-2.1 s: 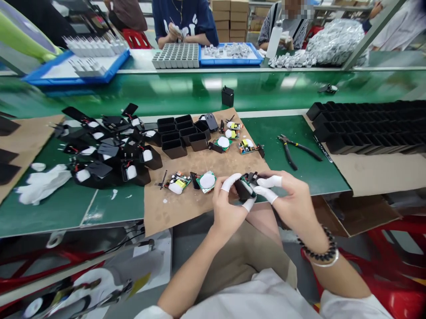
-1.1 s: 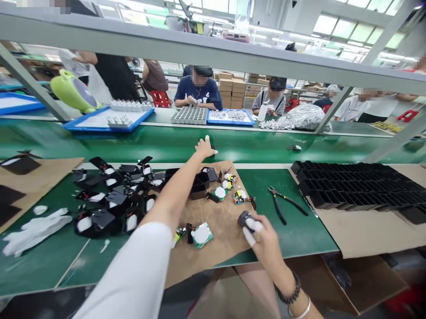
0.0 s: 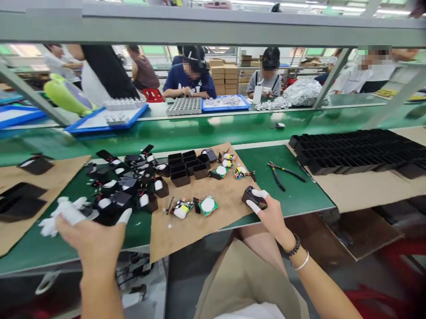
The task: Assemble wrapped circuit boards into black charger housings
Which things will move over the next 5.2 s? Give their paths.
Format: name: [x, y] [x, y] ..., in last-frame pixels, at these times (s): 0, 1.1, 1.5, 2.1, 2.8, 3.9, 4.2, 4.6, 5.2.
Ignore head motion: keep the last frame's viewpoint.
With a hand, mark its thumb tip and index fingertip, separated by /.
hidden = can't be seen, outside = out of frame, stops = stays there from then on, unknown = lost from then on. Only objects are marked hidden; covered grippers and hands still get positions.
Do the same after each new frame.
black charger housing with circuit board: [252, 197] [248, 226] [247, 232] [236, 215] [241, 218] [102, 224] [106, 216] stops
black charger housing with circuit board: [108, 213] [88, 210] stops
black charger housing: [180, 178] [180, 178] [180, 178] [180, 178] [180, 178] [180, 178] [180, 178] [179, 177] [227, 192]
wrapped circuit board with plug cap: [279, 126] [279, 126] [279, 126] [279, 126] [279, 126] [224, 129] [226, 147] [238, 197] [251, 195]
left hand: [137, 206]/[81, 184] [248, 243]/[241, 209] [245, 256]/[244, 213] [224, 210]/[248, 211] [236, 211]/[248, 208] [125, 217]/[101, 227] [129, 229]/[86, 220] [176, 180]/[179, 181] [227, 199]/[226, 193]
right hand: [248, 200]/[249, 194] [252, 213]/[249, 207] [254, 217]/[252, 208] [246, 200]/[248, 203] [241, 207]/[243, 208] [224, 129]/[226, 128] [222, 145]/[228, 141] [246, 182]/[250, 179] [256, 195]/[249, 193]

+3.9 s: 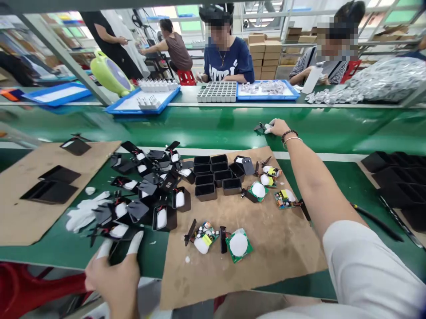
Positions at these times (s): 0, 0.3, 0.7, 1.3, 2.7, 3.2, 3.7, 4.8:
black charger housing: [206, 191] [206, 191] [206, 191] [268, 232] [279, 249] outside outside outside
wrapped circuit board with plug cap: [265, 128] [273, 160] [281, 238] [301, 239] [350, 274] outside outside outside
left hand: [143, 231]/[120, 232] [145, 250]/[95, 245] [203, 200]/[207, 200] [272, 252]/[271, 240] [291, 283]/[276, 252] outside outside outside
right hand: [265, 128]/[269, 127] [268, 156]/[276, 151] [298, 222]/[302, 214] [311, 246]/[299, 236] [377, 313]/[352, 273] unknown

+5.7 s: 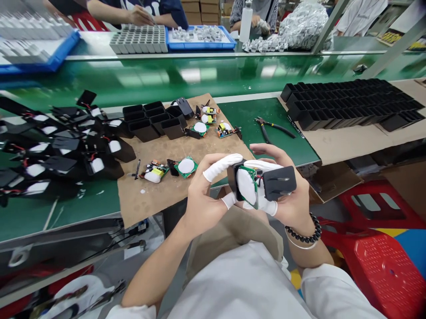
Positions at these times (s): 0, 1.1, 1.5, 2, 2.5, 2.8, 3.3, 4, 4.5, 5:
black charger housing: [236, 181] [233, 180] [232, 179] [233, 181] [229, 166] [230, 163] [233, 149] [227, 159] [226, 175] [208, 187]
wrapped circuit board with plug cap: [248, 185] [243, 181] [239, 179] [232, 178] [232, 158] [232, 154] [233, 142] hidden hidden [209, 175]
left hand: [239, 188]/[241, 158] [237, 186]/[237, 156] [233, 185]/[234, 155] [236, 200]/[231, 162] [235, 173]/[223, 152] [233, 168]/[222, 150] [220, 177]/[205, 155] [220, 183]/[200, 161] [238, 181]/[219, 159] [185, 175]/[217, 188]
right hand: [240, 199]/[243, 168] [238, 196]/[239, 161] [234, 190]/[235, 158] [246, 176]/[245, 154] [239, 163]/[227, 155] [240, 156]/[231, 153] [226, 156]/[223, 150] [223, 156]/[229, 154] [227, 159]/[222, 166] [230, 172]/[229, 177]

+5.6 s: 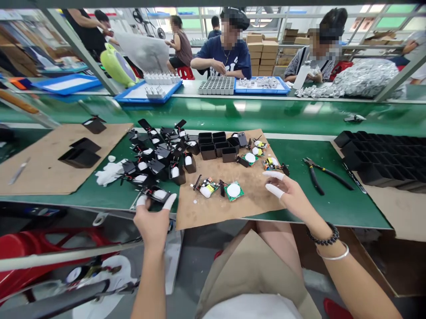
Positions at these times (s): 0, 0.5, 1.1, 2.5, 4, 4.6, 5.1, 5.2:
black charger housing: [158, 198] [148, 191] [134, 180] stops
black charger housing: [229, 155] [226, 155] [258, 210] [271, 187] [287, 230] [290, 236] [297, 243] [298, 244]
wrapped circuit board with plug cap: [272, 164] [272, 164] [269, 165] [284, 176] [308, 240] [308, 245] [308, 249] [310, 251]
right hand: [266, 185]/[262, 176] [232, 158]/[229, 158] [263, 168]/[277, 159] [287, 183]/[285, 178] [297, 261]/[298, 218] [297, 267]/[297, 218] [298, 264]/[301, 228] [302, 268]/[303, 230]

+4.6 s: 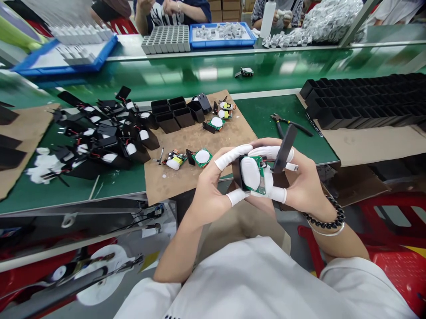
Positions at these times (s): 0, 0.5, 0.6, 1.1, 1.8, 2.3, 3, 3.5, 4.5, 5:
black charger housing: [240, 173] [242, 176] [243, 177] [240, 172] [232, 169] [231, 169] [231, 171] [234, 160] [234, 150] [238, 139]
wrapped circuit board with plug cap: [253, 175] [253, 178] [254, 179] [259, 178] [248, 172] [245, 171] [243, 173] [237, 160] [237, 145] hidden
left hand: [257, 190]/[253, 149] [260, 197]/[253, 154] [259, 195]/[253, 153] [254, 189]/[246, 146] [249, 185]/[241, 139] [249, 185]/[243, 140] [249, 190]/[239, 143] [242, 178]/[232, 146] [241, 159]/[231, 139] [145, 80]/[137, 62]
right hand: [246, 195]/[247, 157] [248, 194]/[250, 164] [250, 195]/[251, 164] [253, 194]/[258, 163] [248, 184]/[245, 159] [241, 184]/[241, 161] [236, 193]/[238, 157] [234, 176]/[236, 141] [239, 152]/[234, 149] [242, 142]/[239, 140]

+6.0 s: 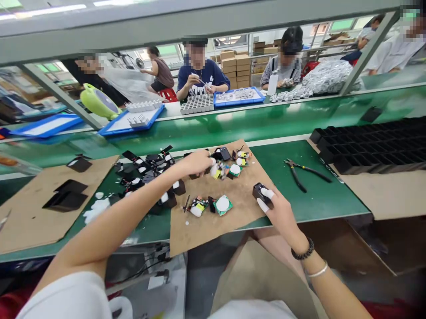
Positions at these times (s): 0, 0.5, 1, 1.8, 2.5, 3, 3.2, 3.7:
black charger housing: [261, 194] [259, 196] [260, 197] [261, 212] [247, 246] [199, 229] [183, 223] [149, 211]
wrapped circuit board with plug cap: hidden hidden hidden hidden [251, 225] [203, 217] [186, 214] [150, 208]
wrapped circuit board with plug cap: [217, 170] [210, 190] stops
left hand: [206, 164]/[207, 167] [260, 212]/[245, 183] [262, 206]/[253, 186] [264, 220]/[250, 197] [234, 247]/[255, 245] unknown
right hand: [261, 197]/[259, 193] [262, 196]/[257, 193] [262, 198]/[256, 192] [265, 201]/[253, 207] [260, 217]/[256, 210] [247, 184]/[243, 174] [234, 177]/[235, 167] [238, 175]/[240, 171]

